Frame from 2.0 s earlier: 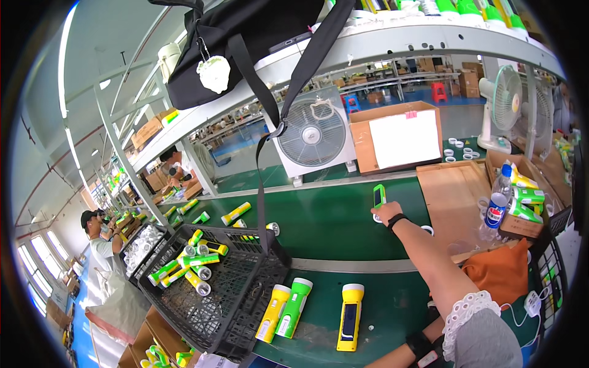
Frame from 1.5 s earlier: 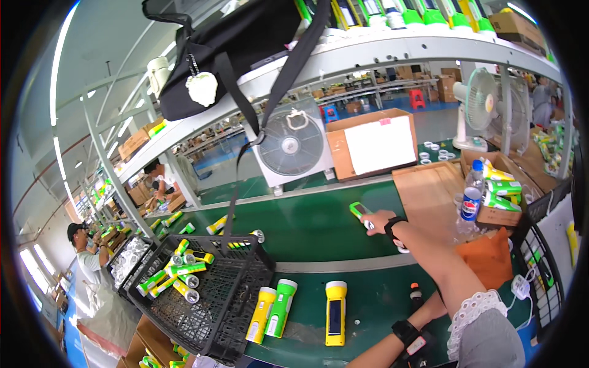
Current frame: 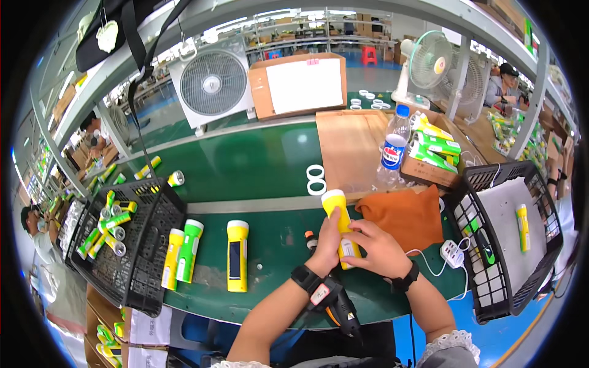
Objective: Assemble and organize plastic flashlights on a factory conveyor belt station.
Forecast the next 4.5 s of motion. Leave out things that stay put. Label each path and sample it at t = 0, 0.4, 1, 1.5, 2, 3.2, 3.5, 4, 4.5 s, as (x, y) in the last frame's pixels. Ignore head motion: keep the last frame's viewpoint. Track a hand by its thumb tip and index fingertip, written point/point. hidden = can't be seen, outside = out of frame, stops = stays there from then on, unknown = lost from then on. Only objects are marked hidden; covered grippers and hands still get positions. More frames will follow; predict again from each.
green and yellow flashlight: (341, 228) (340, 225) (339, 225) (347, 226) (357, 226) (360, 227) (347, 218) (349, 219) (349, 204)
white charging cable: (423, 259) (423, 259) (423, 259) (390, 249) (430, 257) (432, 257) (436, 264) (413, 241) (413, 241)
left hand: (335, 208)/(347, 215) (338, 203)/(341, 204) (336, 206)/(342, 205) (349, 211)/(350, 209) (370, 232)/(356, 204) (360, 219)/(353, 201) (340, 208)/(354, 208) (340, 210)/(358, 212) (350, 214)/(344, 200)
right hand: (347, 258)/(348, 237) (350, 260)/(354, 249) (350, 272)/(351, 219) (376, 239)/(384, 232) (377, 218)/(371, 210) (378, 215)/(375, 210) (395, 206)/(391, 197) (362, 250)/(344, 240) (358, 244)/(370, 222)

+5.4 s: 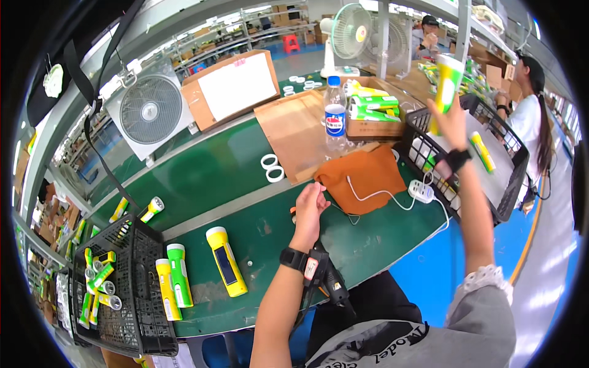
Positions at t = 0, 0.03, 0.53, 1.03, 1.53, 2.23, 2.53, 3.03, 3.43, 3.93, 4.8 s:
green and yellow flashlight: (445, 92) (443, 92) (447, 113) (449, 131) (451, 146) stops
green and yellow flashlight: (148, 213) (148, 213) (148, 213) (148, 213) (153, 219) (224, 161) (268, 151) (292, 195) (294, 204) (289, 205) (290, 199)
green and yellow flashlight: (226, 262) (226, 262) (226, 262) (226, 262) (226, 262) (205, 291) (190, 268) stops
black electric screwdriver: (322, 265) (322, 265) (322, 265) (322, 265) (311, 247) (218, 276) (206, 268) stops
white charging cable: (379, 192) (379, 192) (379, 192) (379, 192) (379, 192) (379, 192) (379, 192) (379, 192) (379, 192) (379, 192) (359, 200)
left hand: (314, 185)/(321, 192) (315, 185)/(321, 193) (340, 189)/(345, 198) (215, 172)/(214, 166) (164, 210)/(161, 206) (237, 151)/(220, 139) (265, 130)/(234, 120) (273, 184)/(290, 183) (289, 193)/(295, 193) (284, 186)/(291, 188) (290, 187)/(293, 186)
right hand: (426, 111)/(436, 105) (433, 105)/(445, 99) (465, 159)/(469, 156) (408, 110)/(405, 104) (326, 255)/(294, 261) (204, 264)/(200, 262) (238, 275)/(223, 262) (309, 226)/(302, 192) (308, 235)/(303, 212) (322, 236)/(331, 245) (344, 187)/(349, 179)

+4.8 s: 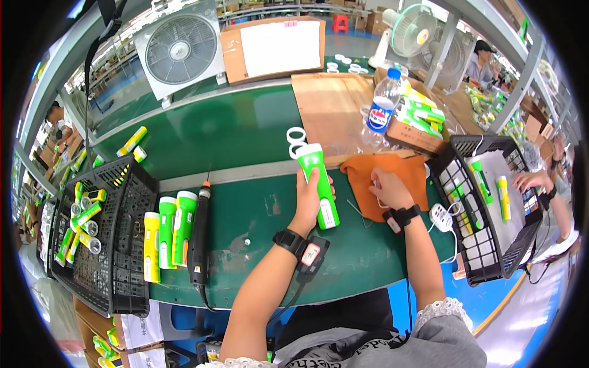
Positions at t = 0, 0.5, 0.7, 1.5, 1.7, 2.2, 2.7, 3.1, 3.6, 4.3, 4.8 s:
green and yellow flashlight: (318, 186) (337, 185) (342, 185) (337, 181) (338, 181) (335, 175) (330, 177) (328, 176) (323, 172) (311, 166) (312, 168)
white charging cable: (382, 204) (410, 201) (412, 206) (423, 211) (404, 201) stops
thin metal pick tool: (356, 213) (356, 213) (356, 213) (356, 213) (356, 213) (356, 213) (356, 213) (350, 209) (355, 201) (360, 195) (340, 199)
left hand: (317, 169)/(319, 169) (348, 189)/(327, 158) (353, 195)/(334, 162) (334, 180)/(328, 164) (324, 173)/(331, 161) (321, 173)/(338, 167) (318, 174)/(339, 166) (312, 179)/(334, 169) (315, 171)/(328, 163) (309, 170)/(309, 157) (310, 171)/(318, 174)
right hand: (370, 185)/(377, 179) (357, 185)/(355, 177) (361, 181)/(359, 174) (385, 169)/(382, 162) (373, 176)/(368, 163) (337, 216)/(336, 186) (360, 183)/(367, 182) (356, 218)/(361, 211) (357, 212)/(362, 206) (370, 198)/(372, 197) (348, 203)/(349, 198)

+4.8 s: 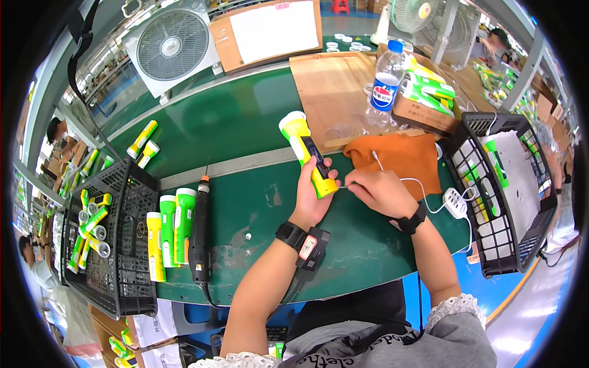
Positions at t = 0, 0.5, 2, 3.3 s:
green and yellow flashlight: (309, 155) (312, 156) (403, 267) (350, 215)
thin metal pick tool: (344, 187) (343, 190) hidden (366, 276)
left hand: (311, 157)/(321, 159) (324, 165)/(328, 163) (392, 293)/(391, 258) (355, 218)/(359, 213)
right hand: (354, 190)/(355, 184) (352, 193)/(353, 191) (362, 268)/(352, 254) (384, 280)/(379, 276)

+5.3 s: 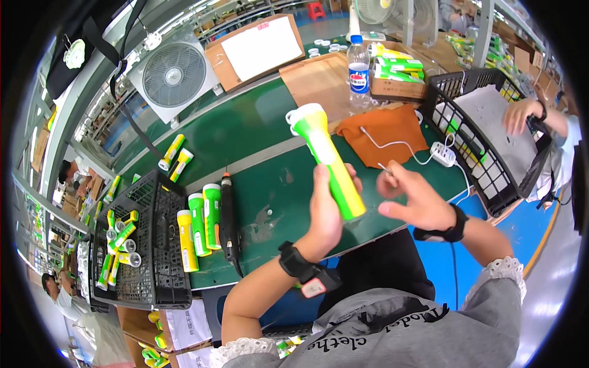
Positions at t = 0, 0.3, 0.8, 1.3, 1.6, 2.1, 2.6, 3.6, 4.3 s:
green and yellow flashlight: (329, 161) (429, 116) hidden hidden hidden hidden hidden hidden hidden
green and yellow flashlight: (180, 165) (180, 165) (185, 162) (194, 144) (287, 100) (315, 160) (305, 154) (327, 149) (334, 153)
left hand: (321, 165)/(348, 165) (356, 174)/(361, 157) (198, 168)/(185, 154) (204, 159)/(192, 148) (286, 91)/(293, 94) (314, 150)/(317, 152) (296, 143)/(303, 145) (333, 153)/(321, 138) (348, 167)/(327, 138)
right hand: (375, 215)/(392, 196) (427, 158)/(449, 148) (501, 151)/(499, 151) unknown

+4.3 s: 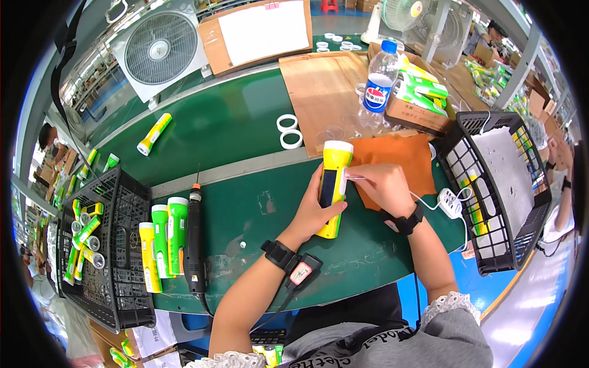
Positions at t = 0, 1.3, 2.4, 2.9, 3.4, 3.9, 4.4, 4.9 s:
green and yellow flashlight: (333, 190) (311, 183) (337, 187) (342, 183) (349, 185) (339, 176) (531, 68) hidden
white charging cable: (418, 199) (436, 198) (408, 185) stops
left hand: (345, 204)/(326, 162) (327, 189)/(323, 175) (349, 219)/(349, 187) (355, 218)/(345, 176) (355, 221)/(344, 172) (336, 193)/(333, 170) (319, 193)/(316, 168) (330, 191)/(337, 182)
right hand: (355, 180)/(351, 173) (385, 166)/(382, 164) (356, 178)/(355, 174) (365, 165)/(354, 173) (357, 174)/(349, 180) (341, 198)/(348, 168) (405, 148)/(430, 128) unknown

